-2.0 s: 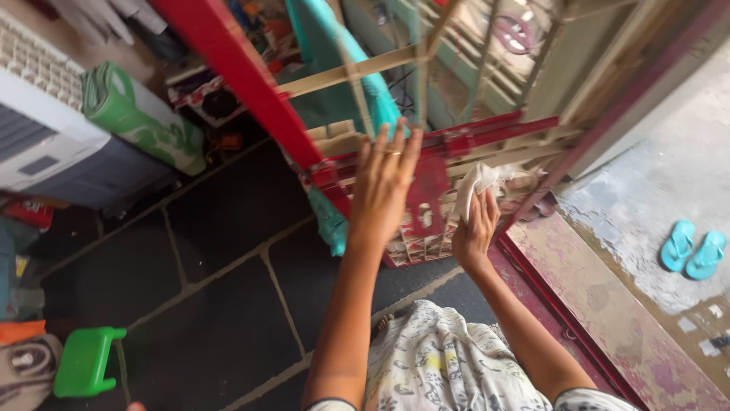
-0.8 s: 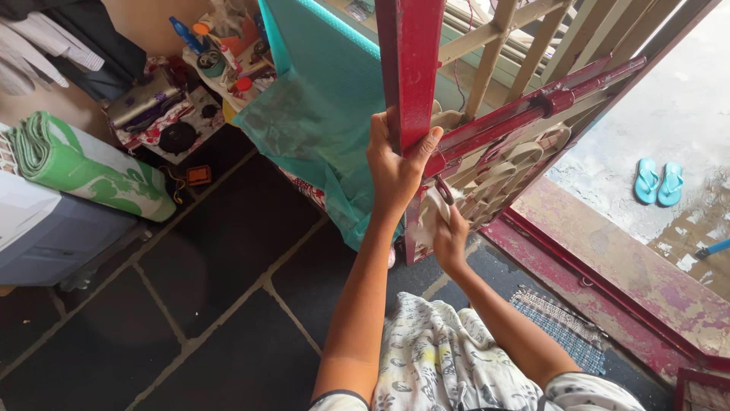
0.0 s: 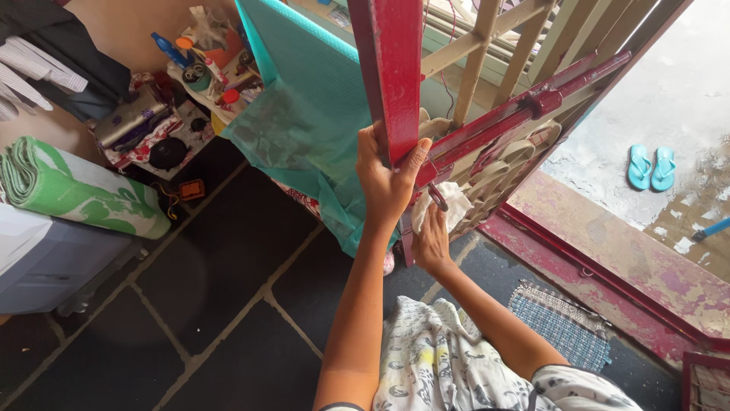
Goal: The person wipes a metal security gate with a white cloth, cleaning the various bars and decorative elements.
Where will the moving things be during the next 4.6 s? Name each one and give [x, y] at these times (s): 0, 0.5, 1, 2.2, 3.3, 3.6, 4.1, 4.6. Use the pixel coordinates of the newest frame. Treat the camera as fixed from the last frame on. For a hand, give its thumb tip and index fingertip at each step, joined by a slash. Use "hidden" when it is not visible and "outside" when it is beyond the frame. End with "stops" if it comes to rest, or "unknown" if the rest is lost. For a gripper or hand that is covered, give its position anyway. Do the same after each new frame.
white cloth: [447, 205] [456, 214] [463, 222] [505, 197] [502, 173] [489, 179] [496, 180] [494, 161]
red and beige metal gate: [493, 171] [497, 168] [488, 168] [515, 163] [538, 163] [540, 171] [524, 181] [506, 161]
left hand: [428, 138]/[398, 129] [427, 135]/[398, 124] [427, 142]/[397, 128] [429, 144]/[394, 135] [421, 151]/[385, 133] [427, 154]/[392, 136] [432, 163]/[400, 152] [420, 194]/[384, 177]
right hand: [419, 229]/[426, 204] [425, 243]/[420, 216] [483, 221]/[476, 205] [530, 200]/[528, 188] [493, 196]/[495, 179] [483, 193]/[480, 180] [473, 201]/[474, 186] [469, 174]/[471, 171]

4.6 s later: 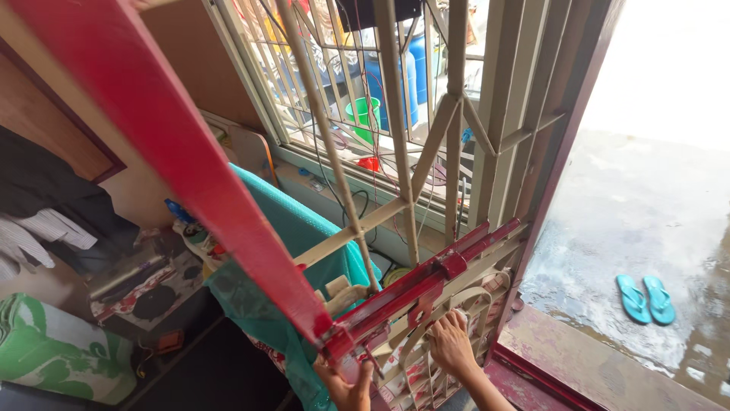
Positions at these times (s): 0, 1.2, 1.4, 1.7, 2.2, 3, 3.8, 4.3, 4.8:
white cloth: [454, 319] [441, 374] [434, 349] [437, 349] [431, 333] [433, 328] [406, 349] [484, 277] [476, 269]
red and beige metal gate: [451, 320] [455, 317] [452, 313] [449, 360] [442, 347] stops
left hand: [369, 362]/[331, 344] [328, 362]/[307, 356] [334, 362]/[311, 354] [351, 371]/[330, 363] [363, 375]/[345, 376] [362, 380]/[347, 377] [359, 373]/[347, 373] stops
right hand: [431, 334]/[434, 330] [434, 383]/[434, 366] [433, 362]/[433, 345] [438, 357]/[436, 340] [433, 340]/[432, 331] [430, 321]/[431, 318] [400, 366]/[387, 370] [483, 278]/[485, 270] [475, 275]/[483, 266]

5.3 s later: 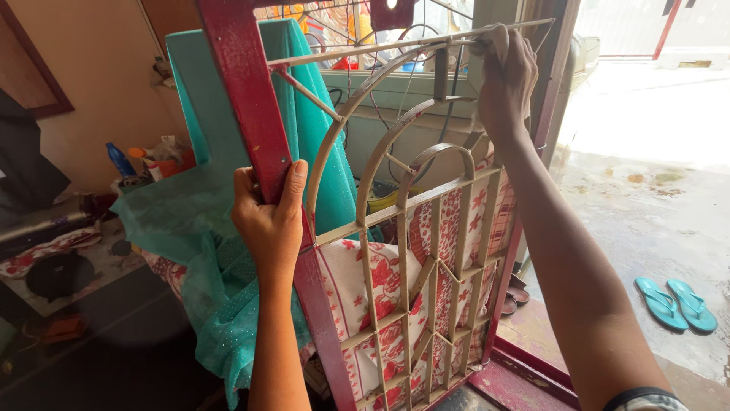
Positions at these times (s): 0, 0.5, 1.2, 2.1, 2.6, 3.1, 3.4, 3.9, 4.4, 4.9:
white cloth: [490, 57] [505, 67] [542, 108] [491, 85] [476, 108] [498, 129] [475, 119] [481, 131] [443, 125] [436, 136]
right hand: [495, 49]/[498, 39] [513, 66]/[517, 58] [508, 112]/[538, 91] [450, 103]/[453, 81] [457, 96]/[454, 93] [497, 137]/[500, 120] [492, 100]/[484, 92] [499, 122]/[491, 121] [414, 162]/[414, 152] [412, 161]/[407, 157]

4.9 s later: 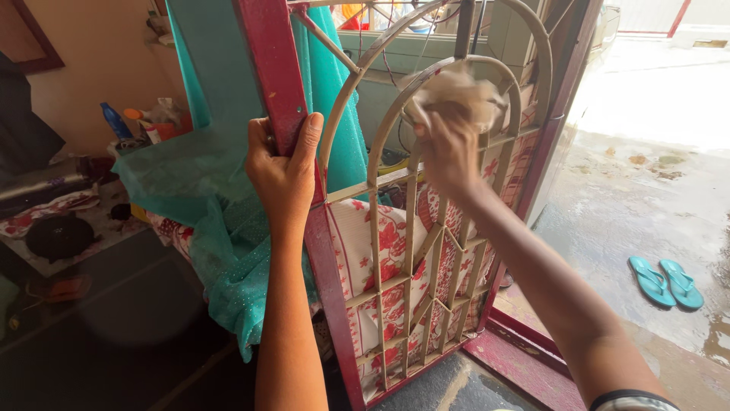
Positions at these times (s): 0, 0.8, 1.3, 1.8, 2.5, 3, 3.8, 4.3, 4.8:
white cloth: [459, 96] [417, 150] [389, 130] [469, 20] [396, 55] [344, 103] [374, 199] [342, 198] [405, 128]
red and beige metal gate: [447, 103] [441, 106] [438, 105] [437, 98] [429, 107] stops
left hand: [313, 116]/[295, 130] [314, 116]/[296, 127] [315, 114]/[294, 125] [297, 116]/[295, 132] [293, 118]/[293, 136] stops
right hand: [431, 122]/[426, 118] [390, 190]/[391, 159] [376, 170]/[366, 157] [424, 64]/[428, 31] [355, 116]/[342, 76] [331, 178]/[319, 151] [388, 239]/[371, 223] [333, 208]/[331, 191] [370, 147]/[358, 140]

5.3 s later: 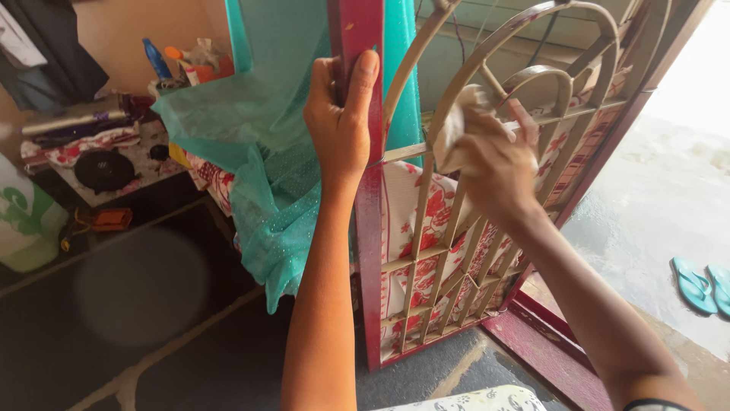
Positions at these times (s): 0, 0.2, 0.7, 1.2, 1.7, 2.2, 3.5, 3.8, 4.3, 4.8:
white cloth: [465, 126] [471, 127] [561, 72] [578, 73] [552, 131] [516, 121] [637, 113] [622, 125] [606, 99] [547, 176]
red and beige metal gate: [525, 63] [535, 58] [553, 48] [553, 54] [548, 56] [553, 54] [554, 55] [554, 54] [551, 57] [556, 64]
left hand: [367, 60]/[361, 77] [364, 57]/[360, 75] [362, 50]/[360, 74] [362, 49]/[359, 77] [362, 50]/[357, 81] [363, 49]/[355, 82] [355, 51]/[349, 80] [353, 48]/[347, 80] [355, 51]/[349, 81] [356, 56]/[350, 85]
right hand: [472, 144]/[455, 151] [450, 151]/[443, 141] [562, 93]/[566, 64] [589, 88]/[568, 65] [504, 142]/[504, 115] [508, 154]/[502, 124] [658, 110]/[640, 96] [644, 113]/[624, 113] [600, 96]/[594, 94] [534, 173]/[553, 157]

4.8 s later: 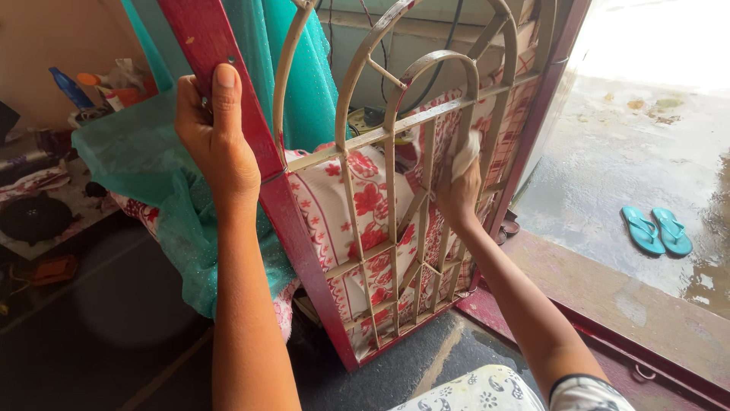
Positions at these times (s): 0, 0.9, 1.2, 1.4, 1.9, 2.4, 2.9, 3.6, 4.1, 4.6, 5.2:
white cloth: [465, 154] [519, 192] [489, 192] [481, 221] [499, 125] [499, 198] [468, 136] [470, 212] [427, 147] [435, 203] [463, 208]
red and beige metal gate: [424, 51] [430, 56] [434, 56] [432, 56] [436, 60] [432, 60] [425, 61] [413, 64] stops
right hand: [453, 154]/[468, 135] [511, 195]/[499, 177] [491, 201]/[489, 182] [492, 222]/[483, 206] [490, 128]/[505, 116] [489, 198]/[493, 188] [454, 137]/[460, 130] [464, 210]/[465, 198] [415, 146]/[416, 144] [432, 197]/[428, 196] [470, 222]/[466, 216]

